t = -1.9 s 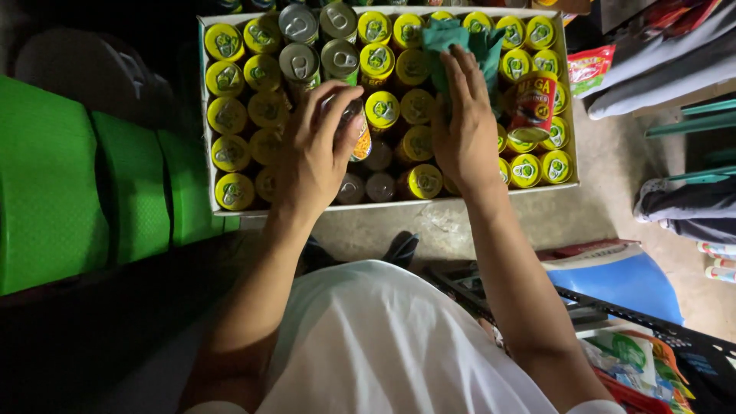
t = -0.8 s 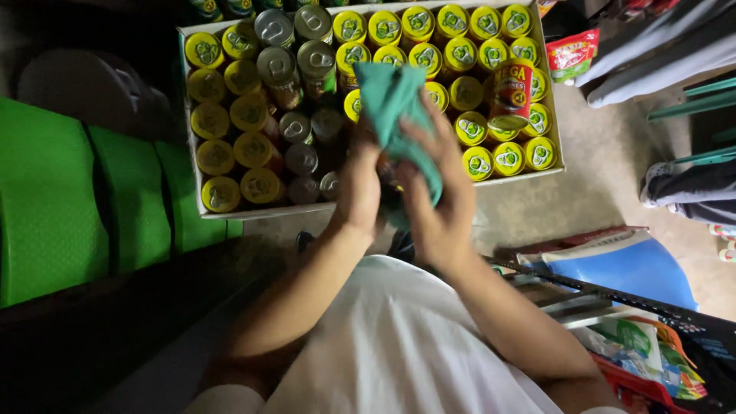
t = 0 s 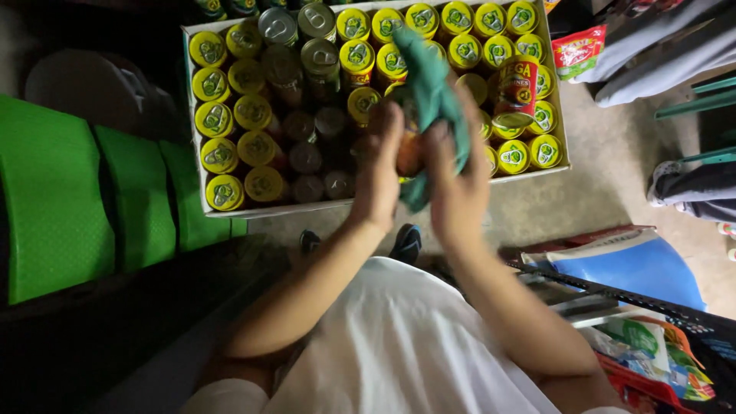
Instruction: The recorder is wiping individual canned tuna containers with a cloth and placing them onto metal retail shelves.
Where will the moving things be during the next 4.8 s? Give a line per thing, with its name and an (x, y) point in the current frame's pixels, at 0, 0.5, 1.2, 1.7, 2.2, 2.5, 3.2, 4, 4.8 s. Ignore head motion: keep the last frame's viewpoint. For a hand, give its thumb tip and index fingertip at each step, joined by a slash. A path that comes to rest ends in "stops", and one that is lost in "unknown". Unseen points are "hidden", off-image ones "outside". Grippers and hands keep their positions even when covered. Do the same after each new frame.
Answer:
green cloth: (431, 103) (403, 127) (438, 104) (433, 162) (437, 165) (425, 179) (427, 159) (432, 164) (439, 60)
green Fresca tuna can: (407, 144) (410, 146) (413, 149) (375, 105) (381, 122) (374, 128) (387, 165) (391, 144) (366, 102)
left hand: (392, 114)/(398, 95) (372, 110)/(387, 93) (391, 135)/(398, 114) (346, 102)/(380, 86) (369, 126)/(387, 108) (366, 134)/(380, 116) (404, 175)/(402, 124) (380, 163)/(408, 107) (360, 124)/(352, 90)
right hand: (433, 135)/(444, 97) (406, 174)/(418, 124) (438, 129)/(454, 85) (423, 173)/(435, 146) (426, 181)/(430, 150) (423, 183)/(425, 160) (422, 179)/(426, 153) (417, 176)/(425, 150) (421, 104)/(436, 57)

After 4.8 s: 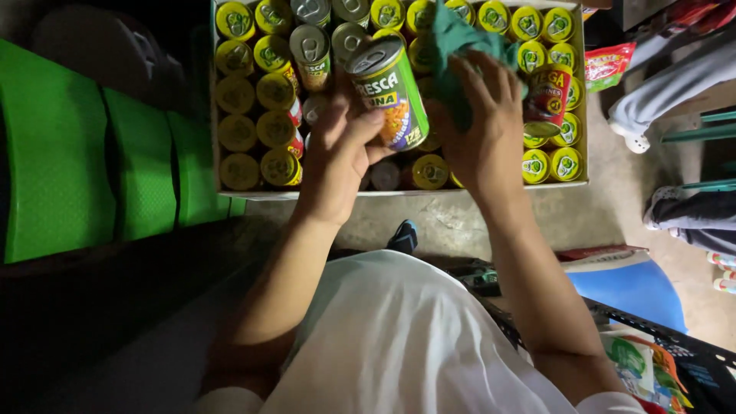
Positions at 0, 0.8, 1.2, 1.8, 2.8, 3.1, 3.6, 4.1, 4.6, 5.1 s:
green cloth: (466, 58) (464, 81) (464, 81) (464, 81) (464, 81) (464, 81) (464, 81) (441, 50) (390, 115) (404, 106)
green Fresca tuna can: (389, 94) (473, 82) outside outside outside hidden hidden hidden hidden hidden
green Fresca tuna can: (350, 46) (350, 46) (350, 46) (350, 46) (350, 46) (350, 46) (350, 46) (332, 68) (357, 92) (379, 113)
left hand: (380, 117)/(375, 80) (465, 96)/(462, 37) outside outside outside outside (330, 78)/(309, 10) (307, 50)/(305, 25) (370, 105)/(403, 93) (365, 109)/(393, 86)
right hand: (443, 101)/(465, 55) (467, 126)/(498, 72) outside outside outside outside (413, 112)/(420, 42) (440, 88)/(449, 41) (381, 141)/(377, 99) (406, 106)/(403, 60)

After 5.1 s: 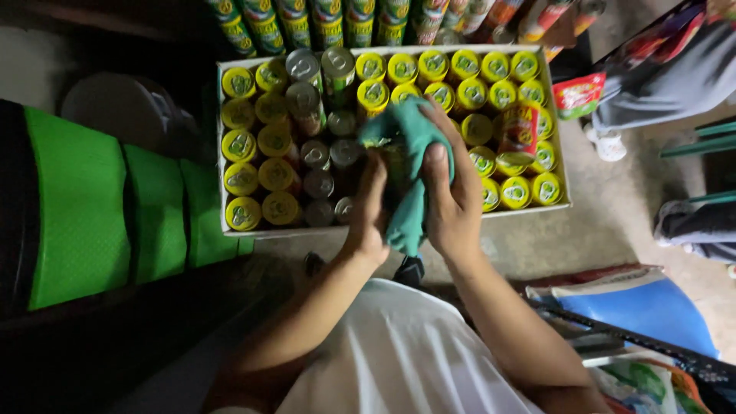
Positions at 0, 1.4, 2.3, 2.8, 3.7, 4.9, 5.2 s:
green cloth: (414, 155) (401, 161) (433, 193) (431, 187) (450, 179) (484, 153) (477, 129)
green Fresca tuna can: (391, 161) hidden (377, 128) (393, 147) (399, 165) (382, 153) (382, 153)
left hand: (378, 158)/(402, 137) (376, 134)/(387, 121) (359, 124)/(393, 113) (382, 148)/(415, 143) (410, 174)/(409, 128) (382, 170)/(385, 123) (402, 177)/(373, 119)
right hand: (417, 157)/(413, 118) (408, 171)/(416, 139) (428, 197)/(433, 171) (425, 198)/(435, 171) (449, 177)/(454, 155) (469, 158)/(494, 132) (449, 158)/(472, 113)

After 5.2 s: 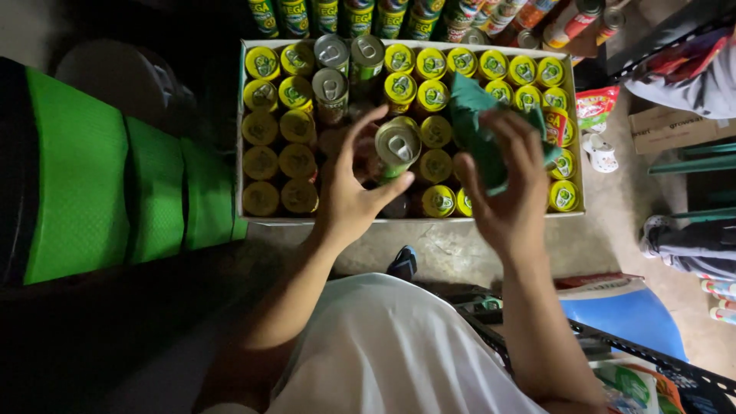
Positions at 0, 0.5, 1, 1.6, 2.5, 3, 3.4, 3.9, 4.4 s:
green cloth: (489, 132) (493, 122) (493, 122) (493, 122) (493, 122) (493, 122) (493, 122) (463, 91) (469, 124)
green Fresca tuna can: (393, 149) (409, 161) (425, 157) outside outside outside hidden hidden hidden
green Fresca tuna can: (330, 94) (330, 94) (330, 94) (330, 94) (330, 94) (330, 94) (330, 94) (278, 68) (340, 113)
left hand: (412, 176)/(387, 115) (395, 182)/(398, 136) (404, 181)/(413, 135) outside outside (341, 59)/(345, 15) (327, 103)/(300, 24) (330, 101)/(269, 28) (321, 92)/(327, 86)
right hand: (460, 159)/(487, 115) (438, 188)/(439, 157) (421, 196)/(435, 146) outside outside (426, 157)/(438, 101) (408, 134)/(430, 85) (455, 119)/(456, 91) (465, 131)/(479, 105)

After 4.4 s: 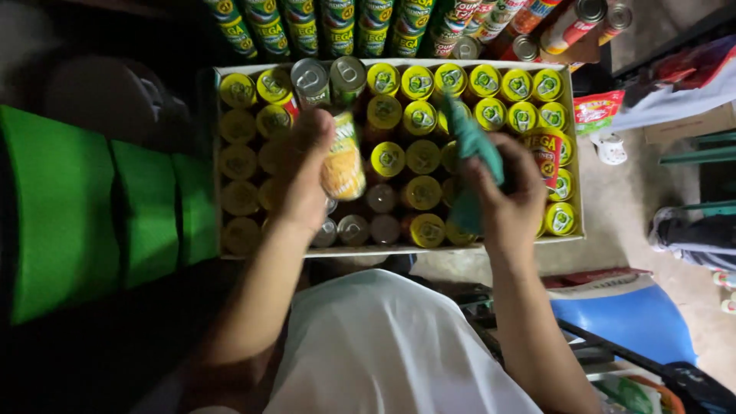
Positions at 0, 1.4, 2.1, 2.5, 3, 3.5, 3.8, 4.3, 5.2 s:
green cloth: (474, 161) (435, 189) (545, 186) (580, 209) (575, 199) (613, 230) (600, 275) (600, 261) (199, 255)
green Fresca tuna can: (342, 155) (409, 183) (478, 195) (482, 185) (484, 122) (517, 138) (537, 169) (477, 212) (273, 197)
left hand: (323, 128)/(329, 117) (384, 176)/(407, 162) (457, 178)/(469, 155) (472, 171)/(488, 169) (451, 116)/(503, 129) (508, 151)/(498, 117) (527, 176)/(502, 137) (495, 225)/(501, 173) (302, 214)/(293, 173)
right hand: (469, 166)/(483, 141) (448, 164)/(465, 161) (525, 164)/(541, 164) (521, 182)/(552, 168) (523, 233)/(534, 199) (519, 237)/(543, 212) (559, 239)/(574, 212) (567, 237)/(583, 201) (310, 228)/(300, 203)

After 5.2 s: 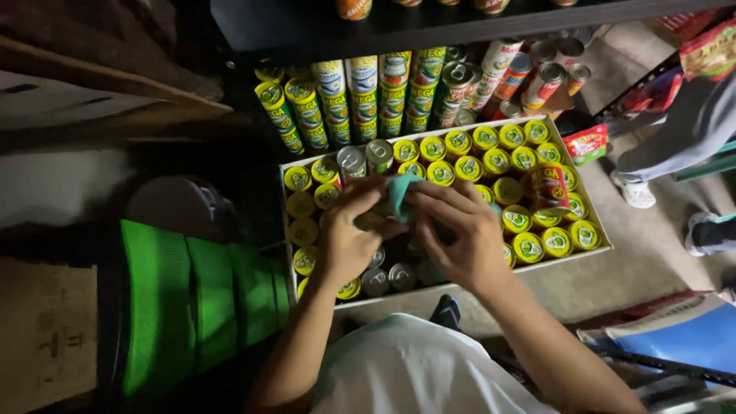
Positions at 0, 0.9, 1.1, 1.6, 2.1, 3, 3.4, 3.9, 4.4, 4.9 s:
green cloth: (405, 195) (612, 144) (612, 144) (612, 144) (612, 144) (612, 144) (612, 144) (612, 144) (521, 121) (554, 93)
green Fresca tuna can: (377, 209) (484, 145) (487, 125) outside outside outside outside outside hidden hidden
green Fresca tuna can: (352, 164) (352, 164) (352, 164) (352, 164) (352, 164) (352, 164) (352, 164) (352, 164) (375, 146) (413, 186)
left hand: (397, 224)/(390, 186) (485, 159)/(444, 125) (494, 152)/(455, 110) (448, 25)/outside (358, 59)/(336, 9) outside outside (373, 93)/(363, 60) (392, 152)/(355, 117) (405, 152)/(404, 144)
right hand: (418, 222)/(408, 201) (491, 179)/(490, 129) (479, 153)/(486, 102) outside (370, 12)/outside (426, 103)/(440, 59) (443, 138)/(446, 96) (478, 162)/(484, 105) (512, 157)/(515, 126) (557, 129)/(565, 121)

